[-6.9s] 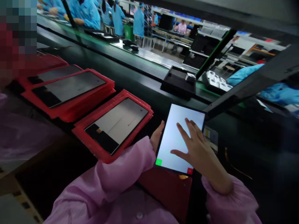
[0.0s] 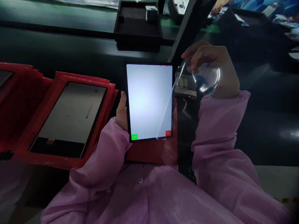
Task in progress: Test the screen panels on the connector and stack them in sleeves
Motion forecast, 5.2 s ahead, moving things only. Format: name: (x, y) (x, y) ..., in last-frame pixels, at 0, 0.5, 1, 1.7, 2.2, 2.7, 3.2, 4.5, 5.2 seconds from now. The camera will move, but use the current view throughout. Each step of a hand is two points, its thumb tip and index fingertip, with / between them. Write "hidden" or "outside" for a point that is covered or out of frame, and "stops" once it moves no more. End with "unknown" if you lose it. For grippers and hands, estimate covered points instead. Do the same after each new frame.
tablet screen panel: (150, 101) (151, 104) (145, 103) (145, 99) (149, 98) (170, 111) (165, 115) (167, 113) (165, 114)
clear protective film: (185, 100) (162, 86) hidden hidden hidden hidden hidden hidden hidden
left hand: (123, 91)/(148, 89) (124, 92)/(147, 91) (120, 89)/(139, 84) (116, 90)/(142, 83) (119, 92)/(138, 87) (136, 93)/(147, 98) (158, 143)/(171, 122) (160, 142)/(174, 122) (161, 142)/(175, 123)
right hand: (185, 70)/(193, 72) (174, 66)/(172, 54) (144, 111)/(138, 93) (169, 90)/(155, 84) (167, 84)/(170, 52) (179, 95)/(174, 61) (158, 95)/(154, 69) (186, 86)/(179, 84) (179, 87)/(174, 85)

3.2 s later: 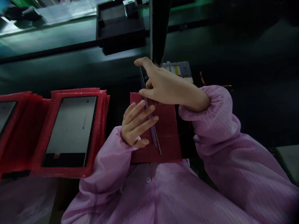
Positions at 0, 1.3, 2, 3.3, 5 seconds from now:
long orange flex cable: (177, 97) (177, 97) (177, 97) (177, 97) (185, 106)
right hand: (142, 93)/(131, 67) (178, 76)/(170, 75) (171, 78)/(166, 77) (151, 155)/(155, 141) (150, 156)/(152, 140)

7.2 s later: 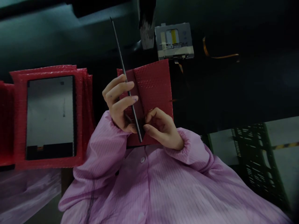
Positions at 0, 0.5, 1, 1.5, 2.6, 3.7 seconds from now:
tablet screen panel: (127, 82) (134, 83) (139, 83) (133, 87) (139, 109) (145, 108)
long orange flex cable: (182, 87) (174, 93) (206, 105) (181, 104) stops
right hand: (144, 125)/(147, 125) (148, 106)/(146, 109) (226, 109)/(202, 97) (258, 132)/(241, 126) (144, 134)/(129, 125) (140, 140)/(131, 124)

